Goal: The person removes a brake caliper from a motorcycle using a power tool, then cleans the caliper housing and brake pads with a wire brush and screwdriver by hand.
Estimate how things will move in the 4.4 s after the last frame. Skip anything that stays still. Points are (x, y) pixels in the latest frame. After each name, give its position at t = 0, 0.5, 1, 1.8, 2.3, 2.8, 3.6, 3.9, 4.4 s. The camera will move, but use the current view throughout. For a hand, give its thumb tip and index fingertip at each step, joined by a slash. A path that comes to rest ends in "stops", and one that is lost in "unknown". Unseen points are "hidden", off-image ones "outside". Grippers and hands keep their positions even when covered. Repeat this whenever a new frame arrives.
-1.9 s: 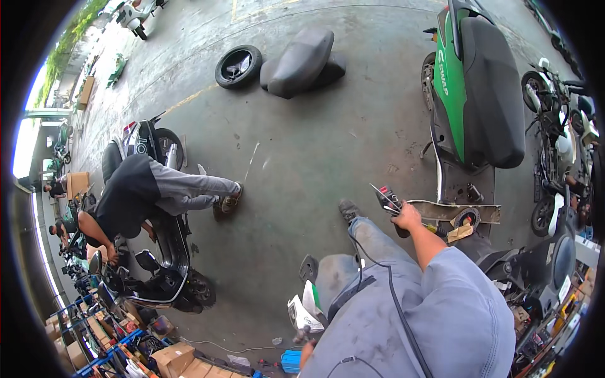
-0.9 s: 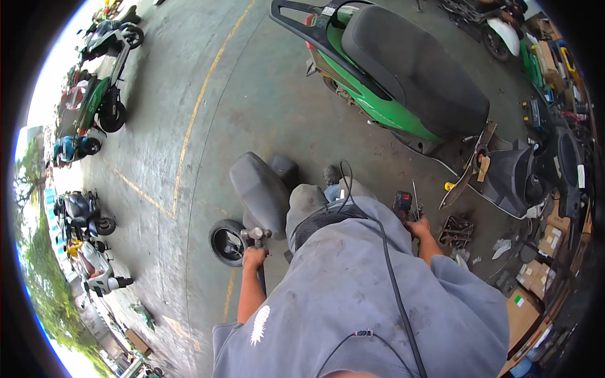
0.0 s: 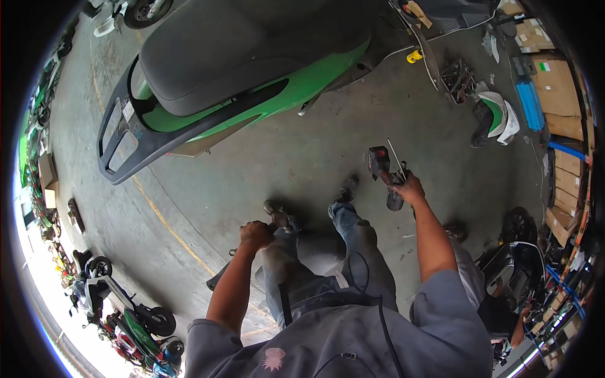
black and red cordless impact wrench: (388, 176) (395, 151) (395, 145) (390, 147) (390, 147) (391, 141) (358, 158) (305, 165) (236, 161)
ball-peen hammer with dark green handle: (241, 253) (321, 162) (321, 147) stops
green-handled screwdriver: (400, 165) (365, 125) (332, 145) (317, 163) (352, 153) (266, 148) stops
small chrome socket: hidden hidden hidden (331, 124) (331, 124) (331, 124) (317, 134) (287, 141) (261, 130)
short steel socket: hidden (397, 135) (399, 125) (392, 129) (392, 129) (394, 117) (342, 119) stops
left hand: (272, 230)/(265, 231) (328, 161)/(327, 161) (336, 142)/(335, 136) (288, 200)/(295, 202) (329, 191)/(335, 194) (346, 151)/(349, 151) (318, 140)/(318, 134) (288, 145)/(291, 139) (258, 136)/(263, 126)
right hand: (389, 186)/(400, 174) (393, 152)/(400, 144) (396, 137)/(402, 131) (362, 146)/(364, 152) (355, 149)/(362, 143) (389, 147)/(398, 143) (364, 166)/(368, 159) (334, 164)/(333, 156) (284, 160)/(284, 154)

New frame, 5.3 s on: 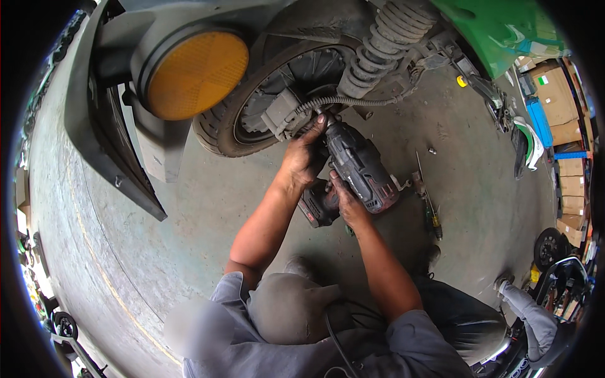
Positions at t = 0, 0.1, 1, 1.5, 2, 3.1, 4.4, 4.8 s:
black and red cordless impact wrench: (355, 170) (361, 166) (352, 193) (328, 193) (325, 190) (389, 188) (357, 196) (357, 196)
small chrome socket: (322, 115) (323, 114) (320, 133) (298, 137) (303, 135) (384, 127) hidden hidden
left hand: (325, 118)/(333, 119) (327, 118)/(335, 117) (324, 138)/(334, 135) (300, 142)/(309, 144) (304, 141)/(310, 145) (305, 128)/(316, 128) (302, 123)/(298, 119) (286, 130)/(287, 121)
right hand: (332, 177)/(331, 177) (334, 173)/(334, 176) (331, 192)/(334, 176) (309, 195)/(305, 200) (305, 200)/(299, 189) (372, 187)/(370, 186) (315, 123)/(311, 125) (316, 123)/(311, 128)

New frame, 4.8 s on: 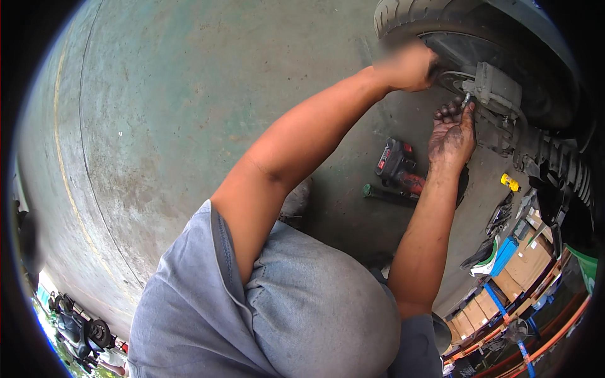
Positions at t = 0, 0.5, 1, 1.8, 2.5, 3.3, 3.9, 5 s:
dusty grey brake caliper: (496, 89) (496, 89) (496, 89) (496, 89) (496, 89) (495, 91) (485, 82) (483, 51)
silver mounting bolt: (466, 99) (463, 98) (456, 142) (476, 136) hidden hidden hidden hidden
left hand: (434, 71)/(441, 67) (419, 37)/(420, 22) (455, 93)/(451, 95) (437, 96)/(436, 98) (406, 85)/(408, 84) (466, 61)/(454, 62) (431, 46)/(474, 24) (467, 64)/(486, 27)
right hand: (471, 105)/(458, 100) (465, 98)/(453, 102) (481, 142)/(465, 131) (470, 132)/(457, 131) (378, 208)/(379, 205) (483, 95)/(502, 96) (482, 109)/(492, 84) (509, 152)/(507, 138)

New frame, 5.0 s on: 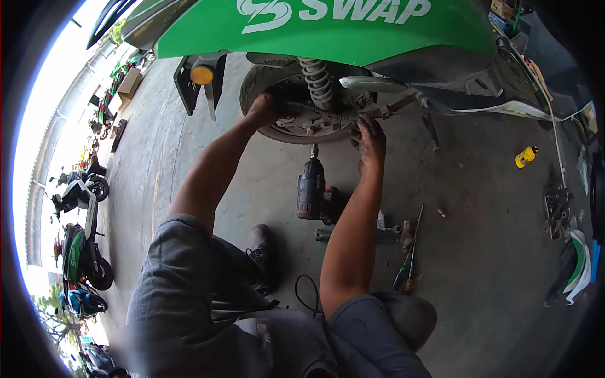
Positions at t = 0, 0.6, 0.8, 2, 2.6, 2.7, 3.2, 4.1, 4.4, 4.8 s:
dusty grey brake caliper: (274, 106) (281, 129) (293, 159) (332, 161) (333, 165) (333, 164) (335, 165) (316, 150) (287, 126) (268, 111)
small grey caliper cover plate: hidden hidden hidden hidden hidden hidden hidden (330, 152) (293, 122) (271, 103)
left hand: (292, 115)/(286, 90) (293, 150)/(271, 103) (256, 142)/(257, 119) (328, 197)/(345, 143) (330, 199)/(351, 149) (330, 199)/(350, 148) (332, 200)/(352, 146) (304, 146)/(344, 155) (273, 104)/(315, 121) (260, 96)/(286, 101)
right hand: (360, 119)/(359, 115) (305, 118)/(293, 113) (337, 136)/(308, 124) (353, 186)/(367, 146) (354, 174)/(371, 151) (352, 171)/(371, 151) (362, 159)/(372, 147) (376, 140)/(377, 125) (381, 154)/(415, 113) (438, 243)/(450, 222)

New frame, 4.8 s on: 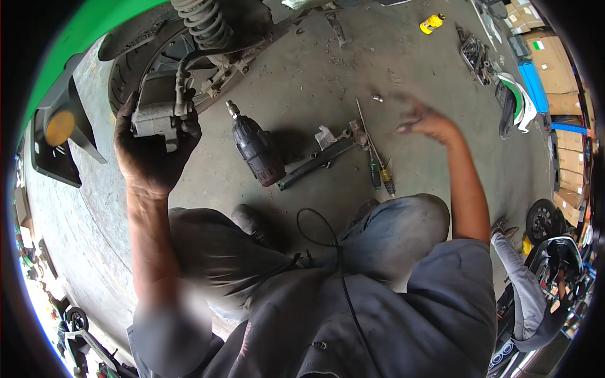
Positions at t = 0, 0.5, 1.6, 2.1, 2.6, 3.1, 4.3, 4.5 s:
yellow-handled flat screwdriver: (384, 171) (399, 173) (348, 133) (343, 140) (297, 131) (422, 168) (349, 84) (351, 80)
dusty grey brake caliper: (163, 106) (168, 106) (179, 105) (170, 108) (264, 130) (215, 116) (284, 131) (269, 131)
small grey caliper cover plate: (159, 94) (160, 102) (190, 91) (180, 95) (186, 117) (193, 140) stops
left hand: (138, 96)/(173, 79) (139, 91)/(178, 73) (157, 96)/(204, 78) (145, 95)/(209, 78) (214, 103)/(261, 95) (162, 100)/(227, 68) (313, 176)/(278, 90) (306, 177)/(271, 91)
right hand: (401, 131)/(397, 107) (402, 185)/(403, 175) (389, 169)/(388, 129) (387, 171)/(395, 134) (350, 175)/(343, 151) (453, 199)/(452, 170) (320, 137)/(318, 125) (336, 149)/(333, 115)

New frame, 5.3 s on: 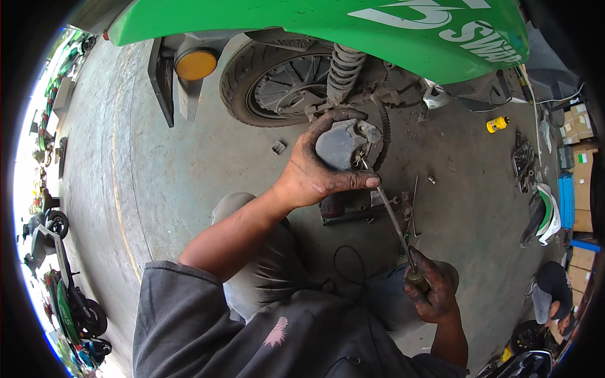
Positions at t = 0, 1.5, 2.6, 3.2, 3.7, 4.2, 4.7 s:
yellow-handled flat screwdriver: (404, 244) (423, 166) (404, 157) (409, 182) (412, 204) (440, 209) (409, 170)
dusty grey brake caliper: (346, 145) (370, 172) (370, 168) (322, 130) (366, 152) (324, 139) (356, 171)
left hand: (375, 184)/(360, 120) (380, 208)/(370, 139) (376, 196)/(368, 136) (348, 159)/(333, 119) (357, 127)/(376, 135) (292, 112)/(338, 105) (330, 156)/(370, 153)
right hand: (404, 287)/(411, 252) (385, 199)/(392, 191) (378, 196)/(380, 186) (394, 181)/(394, 188) (402, 200)/(402, 199) (412, 218)/(413, 209) (373, 193)/(381, 180)

